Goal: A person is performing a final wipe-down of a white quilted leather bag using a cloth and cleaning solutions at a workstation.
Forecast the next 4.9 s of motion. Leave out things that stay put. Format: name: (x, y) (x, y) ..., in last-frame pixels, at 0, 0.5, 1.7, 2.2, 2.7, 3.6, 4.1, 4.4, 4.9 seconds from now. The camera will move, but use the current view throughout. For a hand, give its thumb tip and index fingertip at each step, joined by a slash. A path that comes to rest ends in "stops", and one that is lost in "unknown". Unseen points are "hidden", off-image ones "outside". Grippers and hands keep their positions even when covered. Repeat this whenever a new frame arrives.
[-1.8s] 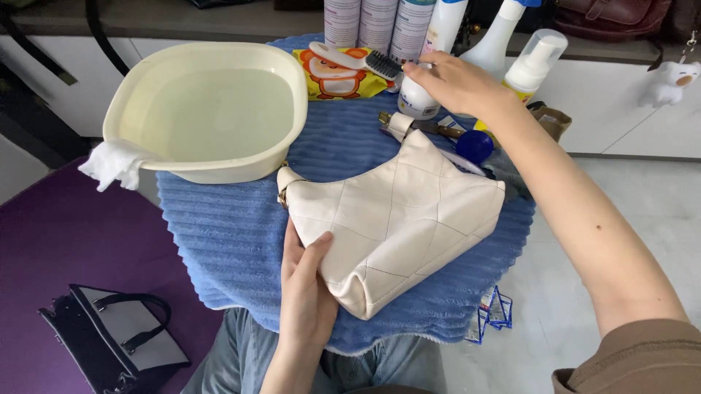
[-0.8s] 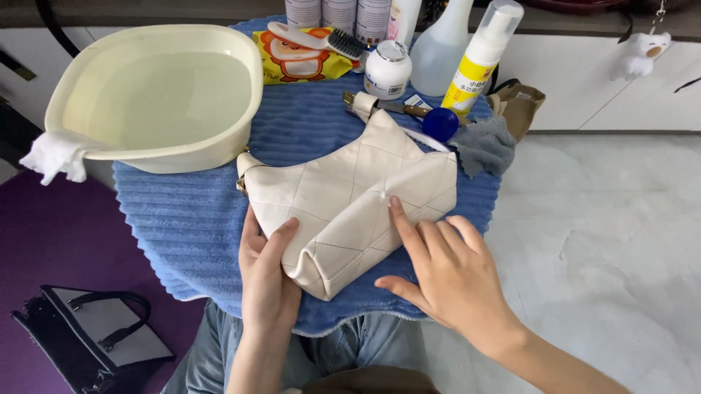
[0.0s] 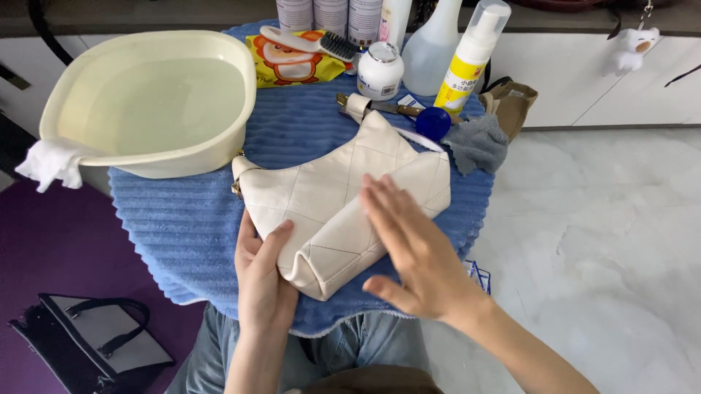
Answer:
left hand: (290, 220)/(272, 190) (293, 230)/(270, 190) (291, 229)/(265, 186) (295, 231)/(266, 186) (292, 230)/(263, 187) (291, 231)/(265, 191) (289, 229)/(256, 190) (284, 229)/(251, 196) (288, 228)/(261, 191)
right hand: (366, 282)/(362, 193) (390, 253)/(424, 170) (301, 386)/(315, 240) (360, 224)/(376, 151) (335, 350)/(330, 226) (273, 381)/(279, 259) (355, 245)/(347, 185) (392, 218)/(419, 145) (311, 339)/(285, 234)

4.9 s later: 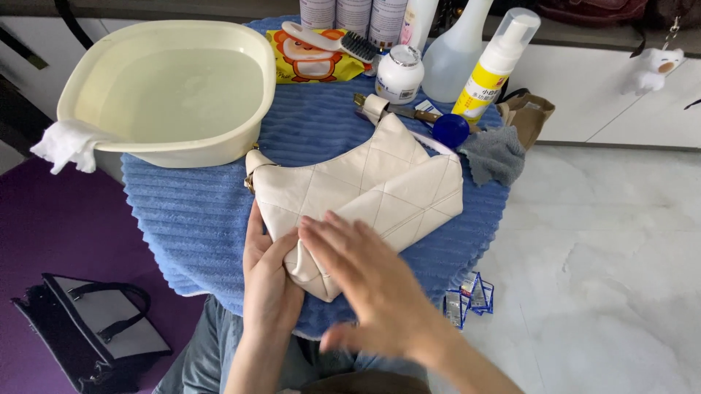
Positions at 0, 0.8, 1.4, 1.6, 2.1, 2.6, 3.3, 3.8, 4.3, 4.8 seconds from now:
left hand: (299, 226)/(274, 186) (297, 227)/(264, 190) (301, 227)/(268, 185) (302, 227)/(269, 186) (302, 225)/(276, 183) (298, 224)/(276, 185) (306, 222)/(292, 189) stops
right hand: (322, 343)/(298, 232) (388, 244)/(385, 195) (384, 244)/(370, 188) (422, 219)/(437, 157) (350, 316)/(367, 219) (347, 325)/(390, 222) (367, 306)/(367, 197) (409, 185)/(404, 154) (327, 269)/(312, 216) (413, 179)/(416, 139)

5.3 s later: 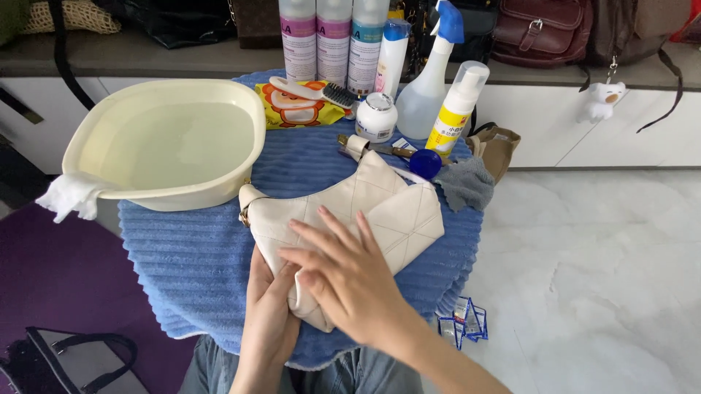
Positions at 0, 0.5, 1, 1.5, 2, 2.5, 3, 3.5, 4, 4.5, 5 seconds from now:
white quilted leather bag: (340, 236) (336, 237) (339, 236) (339, 235) (342, 235) (347, 243) (365, 241) (351, 231) (342, 229) (333, 230) (336, 229)
left hand: (295, 257)/(282, 221) (296, 256)/(286, 223) (294, 255)/(283, 223) (293, 256)/(284, 224) (295, 256)/(285, 224) (300, 256)/(290, 230) (315, 270)/(310, 257) (305, 255)/(275, 230) (295, 240)/(305, 257) (288, 246)/(295, 251) (293, 251)/(299, 259)
right hand: (302, 274)/(280, 249) (381, 205)/(392, 165) (327, 288)/(316, 236) (354, 211)/(349, 184) (344, 285)/(383, 223) (407, 228)/(408, 223) (435, 295)/(414, 250) (397, 242)/(409, 199) (307, 308)/(354, 232) (339, 231)/(382, 187) (298, 233)/(324, 188)

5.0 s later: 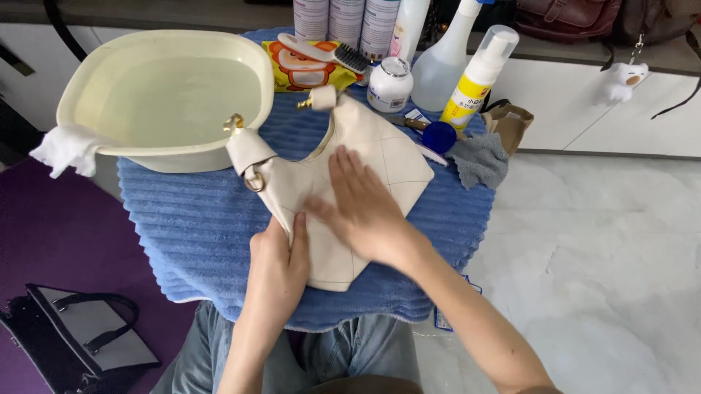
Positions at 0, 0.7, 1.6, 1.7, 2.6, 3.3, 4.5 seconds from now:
white quilted leather bag: (345, 197) (339, 205) (357, 194) (364, 189) (360, 176) (361, 196) (672, 302)
left hand: (300, 217)/(306, 227) (292, 218)/(301, 218) (303, 254)/(318, 215) (304, 256)/(321, 201) (325, 155)/(283, 119) (238, 137)/(253, 157) (326, 225)/(338, 210)
right hand: (306, 199)/(333, 155) (328, 169)/(363, 143) (316, 116)/(304, 88) (317, 105)/(332, 60) (410, 131)/(434, 100) (440, 180)/(458, 150) outside

